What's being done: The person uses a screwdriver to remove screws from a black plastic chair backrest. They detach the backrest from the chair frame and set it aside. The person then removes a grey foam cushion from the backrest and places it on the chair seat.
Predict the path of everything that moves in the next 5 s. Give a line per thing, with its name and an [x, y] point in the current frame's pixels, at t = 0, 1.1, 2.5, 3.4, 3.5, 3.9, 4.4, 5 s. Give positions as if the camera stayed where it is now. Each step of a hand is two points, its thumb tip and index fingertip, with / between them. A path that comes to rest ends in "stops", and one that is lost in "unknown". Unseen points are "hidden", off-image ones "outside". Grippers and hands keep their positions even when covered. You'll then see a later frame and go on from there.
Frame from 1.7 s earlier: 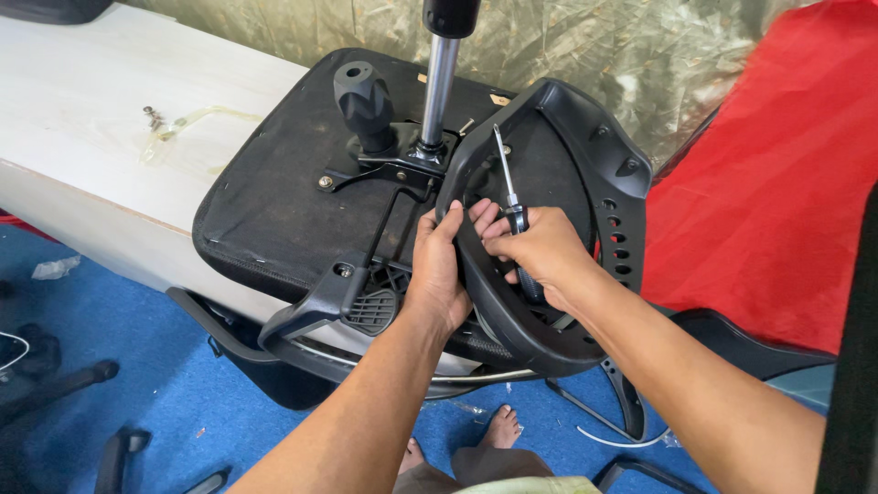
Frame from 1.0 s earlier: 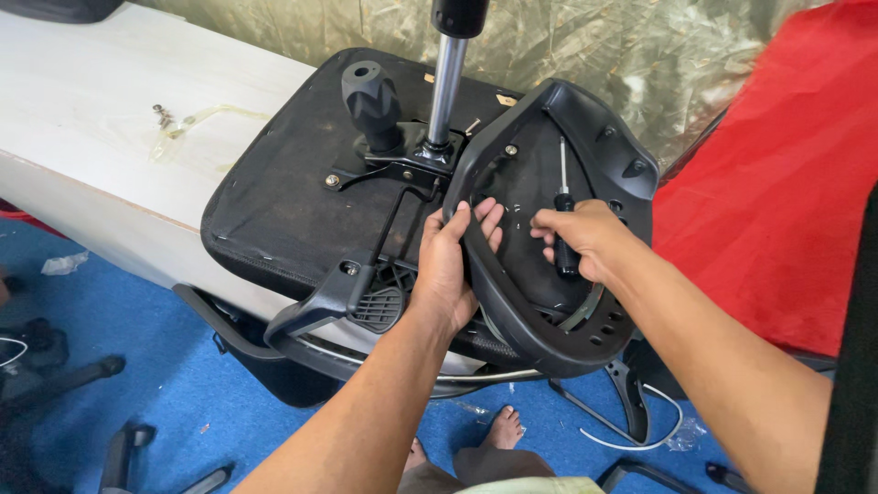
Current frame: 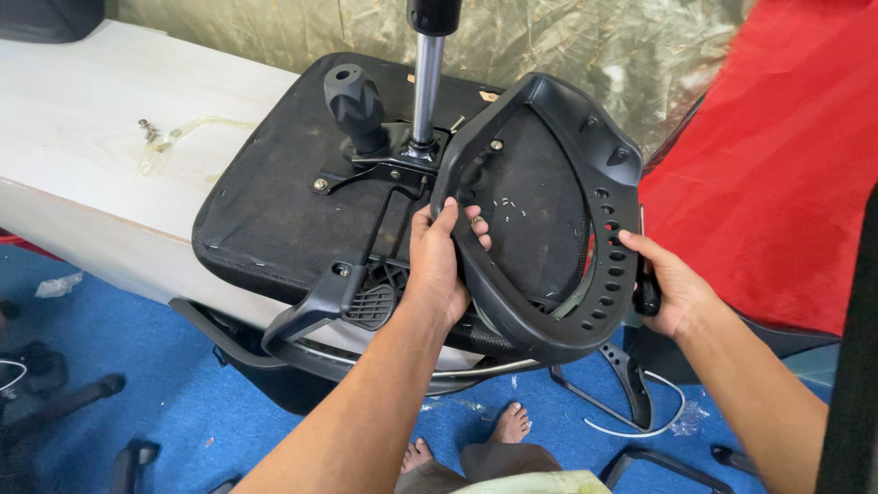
black plastic loop frame with holes: [612, 222] [635, 225] [746, 179] [795, 150] [802, 148] [732, 156] [569, 172] [512, 179]
black-handled screwdriver: [645, 272] [661, 280] hidden hidden hidden hidden [617, 132] [543, 85]
curved grey trim strip: [571, 302] [479, 334] [576, 348] [708, 390] [716, 389] [685, 365] [639, 329] [573, 274]
left hand: [449, 200]/[452, 203] [461, 213]/[453, 209] [539, 240]/[539, 244] [590, 261]/[599, 280] [594, 259]/[605, 283] [565, 203]/[567, 224] [553, 96]/[582, 89] [483, 87]/[529, 141]
right hand: [622, 235]/[617, 244] [646, 234]/[637, 241] [819, 145]/[735, 130] [844, 81]/[774, 94] [836, 74]/[765, 76] [700, 65]/[684, 72] [524, 53]/[526, 68] [510, 43]/[495, 68]

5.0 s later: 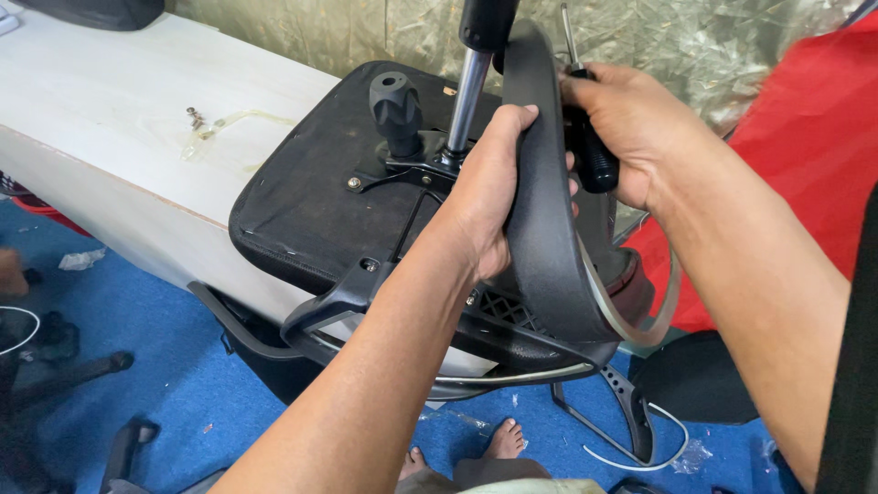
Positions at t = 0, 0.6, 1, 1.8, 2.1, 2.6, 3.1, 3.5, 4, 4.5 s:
black plastic loop frame with holes: [546, 192] [532, 199] [531, 202] [517, 204] [491, 204] [465, 196] [450, 199] [445, 205] [449, 198] [472, 183]
black-handled screwdriver: [583, 107] [603, 128] [588, 110] [679, 169] [647, 255] [640, 258] [642, 263] [645, 268] [646, 270] [654, 301]
curved grey trim strip: [598, 288] [578, 273] [577, 273] [549, 267] [513, 240] [487, 225] [468, 235] [459, 237] [456, 239] [451, 259]
left hand: [529, 104]/[568, 158] [513, 101]/[560, 147] [515, 100]/[555, 154] [541, 108]/[532, 130] [522, 104]/[524, 131] [500, 111]/[507, 158] [484, 172]/[484, 183] [465, 193]/[463, 188] [485, 217]/[456, 158] [449, 224]/[446, 164]
right hand: [556, 66]/[539, 88] [570, 107]/[571, 105] [544, 103]/[546, 95] [653, 181]/[650, 170] [605, 248]/[617, 256] [607, 256]/[617, 255] [609, 252]/[614, 260] [623, 254]/[611, 257] [620, 254]/[615, 256] [632, 284]/[626, 284]

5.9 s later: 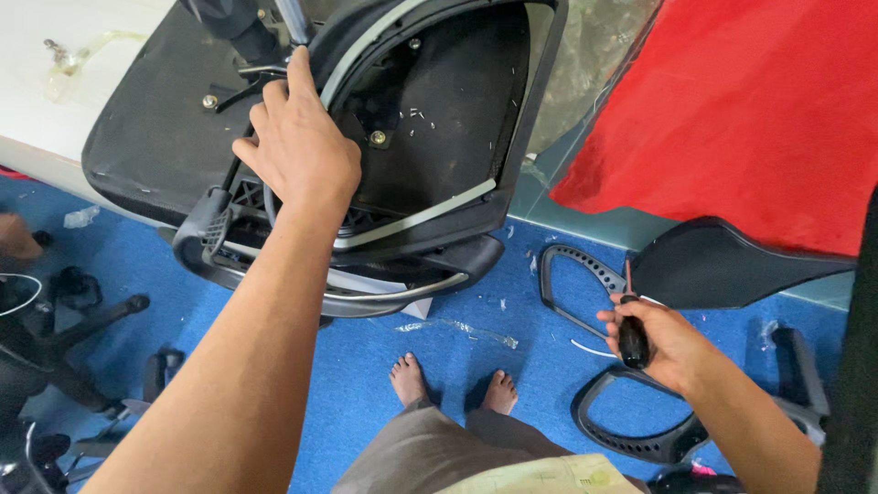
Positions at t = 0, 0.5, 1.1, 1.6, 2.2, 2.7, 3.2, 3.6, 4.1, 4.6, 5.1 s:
black plastic loop frame with holes: [329, 62] [341, 72] [349, 88] [340, 58] [344, 48] [354, 57] [366, 58] [366, 57] [370, 57] stops
black-handled screwdriver: [630, 310] [631, 316] [624, 297] [626, 245] [580, 172] [582, 177] stops
curved grey trim strip: [324, 102] [337, 92] [356, 109] [352, 84] [348, 89] [361, 91] [370, 95] [371, 94] [373, 94] [376, 93] [380, 95]
left hand: [332, 151]/[294, 50] [340, 113]/[311, 37] [353, 128]/[349, 75] [354, 118]/[343, 84] [346, 121]/[339, 90] [355, 115]/[347, 94] [358, 120]/[355, 111] [364, 119]/[356, 113] [366, 121]/[356, 113] stops
right hand: [619, 310]/[615, 299] [621, 321]/[618, 313] [613, 304]/[610, 295] [610, 251]/[605, 239] [539, 184]/[549, 182] [542, 190]/[553, 187] stops

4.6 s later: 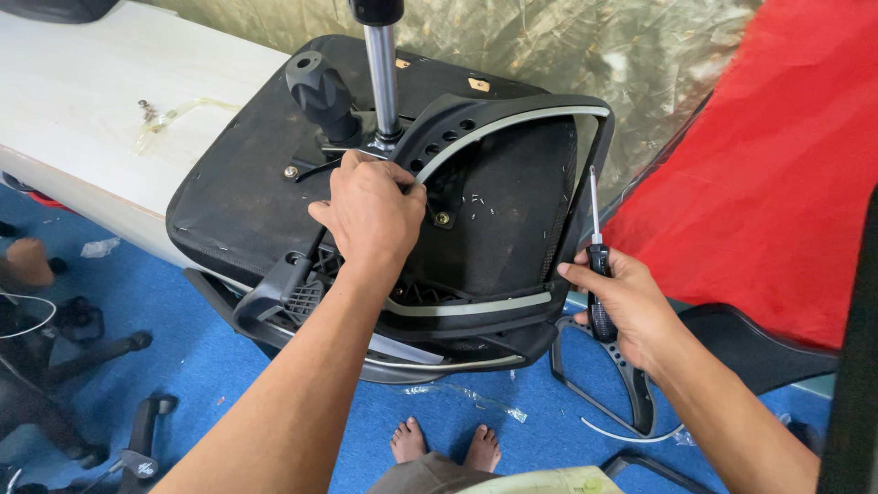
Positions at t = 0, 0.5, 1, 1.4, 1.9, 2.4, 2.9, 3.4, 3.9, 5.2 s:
black plastic loop frame with holes: [421, 147] [422, 148] [424, 150] [419, 156] [419, 158] [447, 153] [546, 182] [647, 232] [651, 246] [575, 206]
black-handled screwdriver: [598, 257] [596, 255] [596, 255] [599, 252] [636, 238] [737, 211] [754, 152] [657, 282] [691, 278] [625, 224]
curved grey trim strip: [423, 174] [425, 176] [425, 179] [412, 198] [417, 199] [454, 189] [548, 217] [639, 224] hidden hidden
left hand: [417, 196]/[409, 189] [417, 193]/[410, 187] [424, 203]/[413, 183] [420, 219]/[384, 183] [427, 213]/[389, 176] [467, 207]/[429, 168] [556, 246]/[518, 225] [619, 295]/[619, 308] [605, 301]/[629, 337] [411, 209]/[416, 214]
right hand: [562, 268]/[573, 267] [563, 266]/[574, 265] [563, 265]/[574, 261] [567, 263]/[578, 259] [597, 240]/[619, 247] [734, 174]/[701, 187] [707, 188]/[686, 194] [645, 238]/[600, 254] [667, 248]/[626, 228] [589, 203]/[577, 206]

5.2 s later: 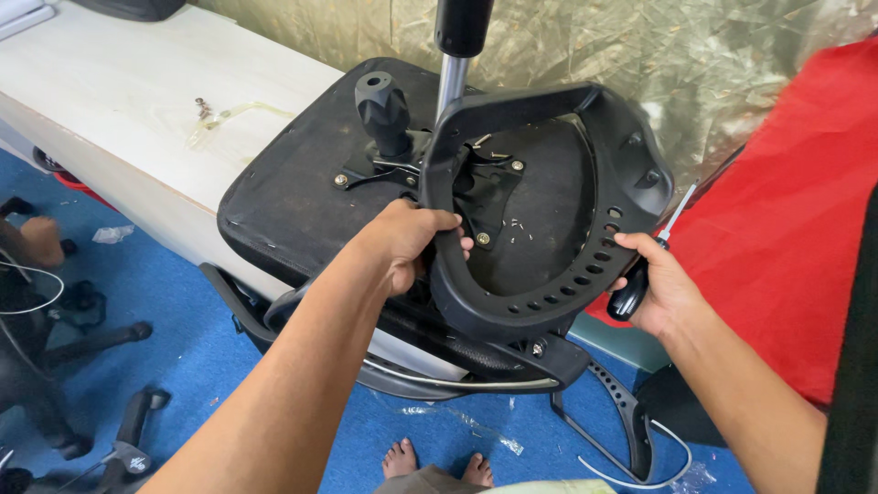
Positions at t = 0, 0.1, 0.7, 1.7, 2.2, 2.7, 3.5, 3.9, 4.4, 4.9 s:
black-handled screwdriver: [650, 257] [650, 257] [646, 263] [637, 263] [634, 268] [636, 267] [639, 269] [641, 268] [640, 269] [643, 258]
left hand: [458, 217]/[460, 222] [461, 223]/[462, 225] [462, 232]/[459, 233] [468, 255]/[464, 250] [453, 238]/[454, 242] [473, 272]/[454, 250] [474, 270]/[478, 282] [472, 272]/[476, 284] [477, 273]/[472, 272] [492, 279]/[488, 280]
right hand: [619, 233]/[605, 235] [620, 238]/[605, 241] [616, 241]/[616, 251] [607, 245]/[604, 257] [602, 245]/[605, 263] [604, 245]/[606, 263] [606, 244]/[604, 255] [608, 243]/[604, 254] [607, 245]/[609, 251] [610, 241]/[611, 243]

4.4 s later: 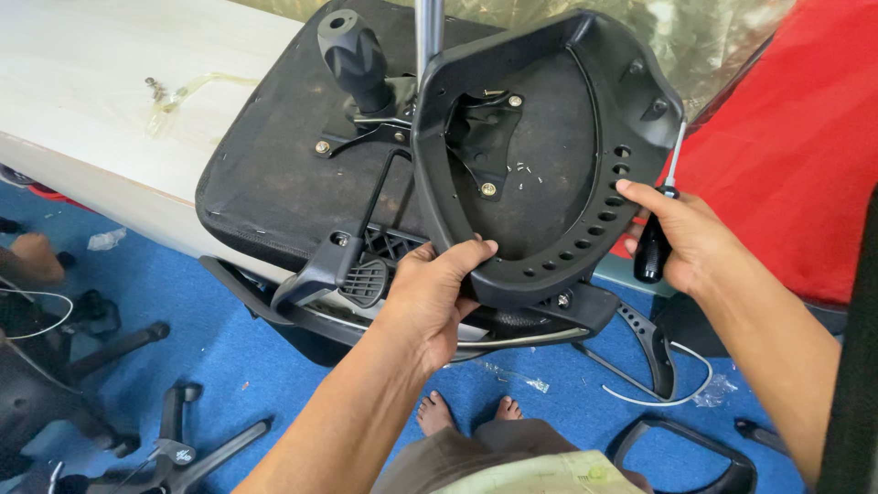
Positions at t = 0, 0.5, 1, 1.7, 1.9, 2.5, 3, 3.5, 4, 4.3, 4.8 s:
black plastic loop frame with holes: [617, 178] [619, 171] [637, 150] [645, 135] [646, 134] [646, 132] [641, 136] [629, 153] [627, 151] [626, 152] [622, 158]
black-handled screwdriver: [663, 206] [665, 193] [665, 196] [675, 178] [675, 179] [676, 177] [670, 184] [661, 193] [668, 188] [671, 189] [676, 186]
curved grey trim strip: hidden hidden hidden hidden hidden [592, 142] [596, 139] [608, 119] hidden hidden hidden
left hand: [488, 242]/[480, 241] [505, 247]/[500, 246] [486, 221]/[475, 207] [476, 208]/[475, 200] [475, 212]/[468, 197] [480, 215]/[476, 206] [480, 213]/[474, 211] [481, 217]/[470, 205] [487, 222]/[463, 211] [483, 224]/[465, 205] [482, 217]/[464, 213]
right hand: [623, 184]/[625, 191] [626, 180]/[627, 181] [633, 177]/[638, 172] [637, 158]/[644, 153] [638, 161]/[645, 155] [640, 159]/[644, 156] [635, 165]/[637, 162] [626, 173]/[628, 173] [628, 170]/[633, 174] [627, 172]/[634, 178] [627, 181]/[662, 159]

